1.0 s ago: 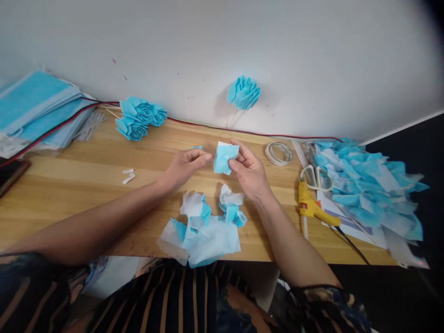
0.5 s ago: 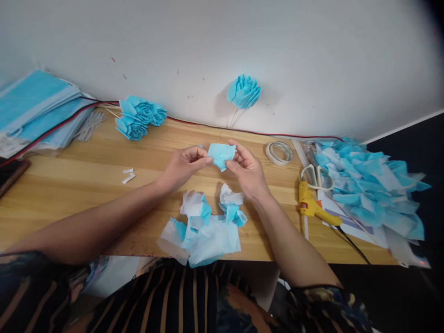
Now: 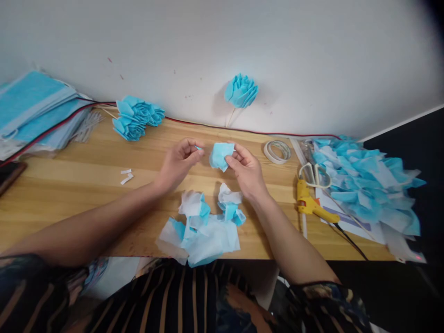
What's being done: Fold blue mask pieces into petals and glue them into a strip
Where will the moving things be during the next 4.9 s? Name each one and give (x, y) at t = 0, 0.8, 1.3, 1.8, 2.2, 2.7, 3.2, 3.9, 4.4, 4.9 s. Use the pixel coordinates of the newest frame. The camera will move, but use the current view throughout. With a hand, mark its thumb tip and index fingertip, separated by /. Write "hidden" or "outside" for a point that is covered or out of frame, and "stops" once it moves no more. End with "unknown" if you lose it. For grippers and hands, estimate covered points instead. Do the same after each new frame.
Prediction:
blue and white mask piece: (221, 155) (213, 163) (219, 165) (220, 162) (215, 170) (217, 169) (221, 167) (214, 164) (209, 155) (211, 156)
left hand: (208, 152)/(206, 151) (212, 160)/(211, 152) (214, 168)/(215, 151) (217, 168)/(216, 165) (210, 168)/(198, 176) (214, 168)/(205, 178) (212, 168)/(205, 179) (214, 159)/(218, 156) (208, 156)/(206, 153) (210, 157)/(208, 155)
right hand: (225, 156)/(225, 143) (229, 157)/(231, 137) (225, 158)/(224, 157) (228, 156)/(227, 155) (219, 164)/(218, 151) (223, 163)/(218, 165) (238, 150)/(234, 134) (216, 167)/(221, 138) (225, 165)/(220, 151) (220, 163)/(219, 166)

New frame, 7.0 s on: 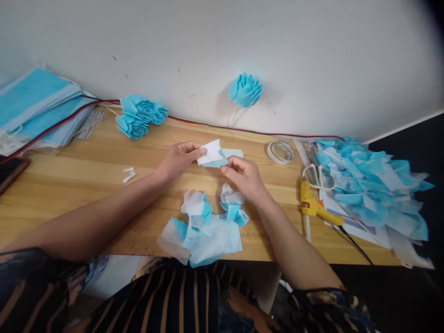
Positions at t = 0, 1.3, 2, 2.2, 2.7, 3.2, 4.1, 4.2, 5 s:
blue and white mask piece: (212, 154) (230, 157) (225, 164) (224, 162) (217, 170) (213, 154) (216, 158) (217, 156) (226, 154)
left hand: (211, 150)/(205, 155) (222, 168)/(215, 177) (215, 166)/(208, 173) (211, 151)/(210, 162) (215, 163)/(210, 167) (212, 152)/(206, 155) (216, 153)/(213, 158) (221, 163)/(213, 157) (214, 157)/(213, 143)
right hand: (220, 168)/(224, 173) (235, 152)/(235, 158) (233, 154)/(231, 156) (232, 154)/(230, 156) (221, 163)/(221, 154) (224, 168)/(224, 149) (226, 161)/(227, 165) (226, 162)/(227, 164) (227, 160)/(225, 146)

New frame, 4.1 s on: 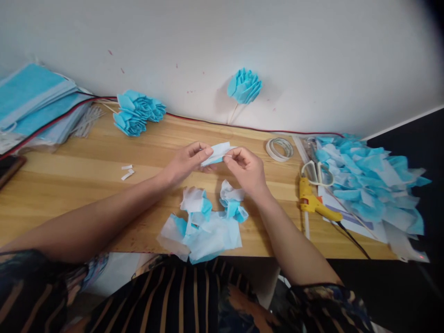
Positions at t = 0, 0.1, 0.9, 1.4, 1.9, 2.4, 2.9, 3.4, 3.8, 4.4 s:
blue and white mask piece: (216, 154) (216, 153) (225, 151) (216, 152) (213, 154) (214, 154) (217, 155) (216, 154) (221, 155) (219, 164)
left hand: (215, 149)/(212, 155) (221, 160)/(212, 154) (213, 154)/(212, 140) (216, 155)/(214, 161) (215, 156)/(213, 162) (217, 160)/(212, 168) (220, 160)/(210, 172) (217, 160)/(208, 164) (221, 161)/(217, 164) (217, 165)/(211, 173)
right hand: (225, 158)/(227, 162) (225, 159)/(226, 161) (226, 156)/(224, 143) (222, 157)/(223, 140) (224, 163)/(215, 162) (221, 161)/(222, 163) (220, 161)/(220, 161) (217, 163)/(219, 154) (218, 163)/(220, 152) (224, 158)/(224, 156)

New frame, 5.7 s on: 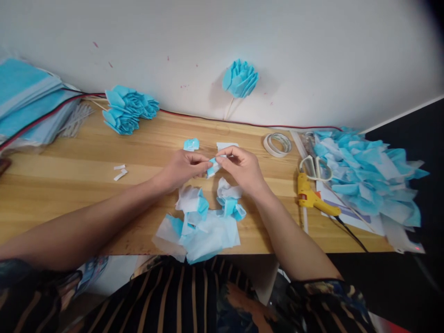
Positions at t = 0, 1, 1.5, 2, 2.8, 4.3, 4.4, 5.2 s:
blue and white mask piece: (214, 166) (210, 163) (213, 159) (212, 159) (211, 152) (211, 157) stops
left hand: (214, 164)/(208, 173) (214, 157)/(207, 163) (211, 155)/(207, 162) (209, 154)/(207, 159) (208, 150)/(208, 155) (209, 152)/(203, 162) (210, 152)/(204, 164) (214, 158)/(209, 160)
right hand: (217, 159)/(216, 159) (221, 159)/(210, 163) (214, 158)/(212, 146) (214, 158)/(219, 162) (212, 159)/(217, 165) stops

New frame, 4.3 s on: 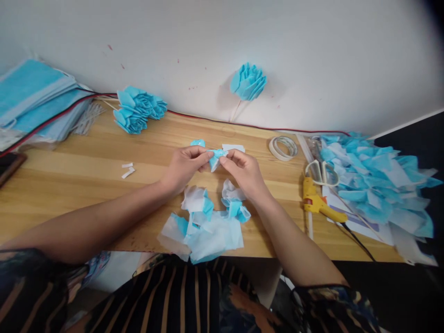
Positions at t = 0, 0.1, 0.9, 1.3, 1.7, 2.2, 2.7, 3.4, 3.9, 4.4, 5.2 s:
blue and white mask piece: (217, 158) (218, 159) (216, 160) (214, 154) (213, 153) (212, 152) (212, 153) (215, 155) (220, 160) (222, 165) (222, 167)
yellow hot glue gun: (315, 201) (315, 201) (315, 201) (315, 201) (315, 201) (315, 201) (315, 201) (346, 205) (292, 189) (278, 185) (273, 184)
left hand: (216, 153)/(209, 163) (217, 154)/(210, 165) (221, 159)/(215, 161) (216, 151)/(212, 156) (216, 151)/(210, 155) (214, 149)/(210, 153) (214, 152)/(211, 154) (216, 153)/(209, 155) (221, 157)/(214, 160) (222, 163)/(220, 165) (223, 163)/(220, 166)
right hand: (220, 158)/(228, 167) (218, 160)/(227, 167) (219, 163)/(225, 168) (228, 157)/(225, 145) (219, 161)/(209, 161) (222, 161)/(212, 160) unknown

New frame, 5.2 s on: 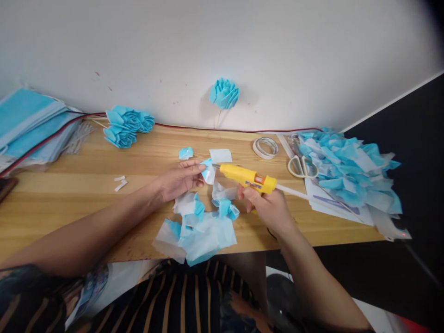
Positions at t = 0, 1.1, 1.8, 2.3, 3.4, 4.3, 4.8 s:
blue and white mask piece: (208, 170) (208, 169) (204, 161) (205, 166) (208, 167) (207, 168) (203, 169)
yellow hot glue gun: (253, 180) (249, 186) (286, 180) stops
left hand: (208, 167)/(207, 170) (207, 165)/(207, 170) (203, 159)/(198, 164) (205, 162)/(202, 166) (206, 166)/(204, 173) (207, 164)/(203, 174) (205, 162)/(201, 171)
right hand: (240, 187)/(240, 194) (237, 193)/(239, 201) (288, 186)/(288, 164) (228, 164)/(220, 156) (214, 157)/(210, 156) (214, 159)/(210, 163) (210, 163)/(206, 166)

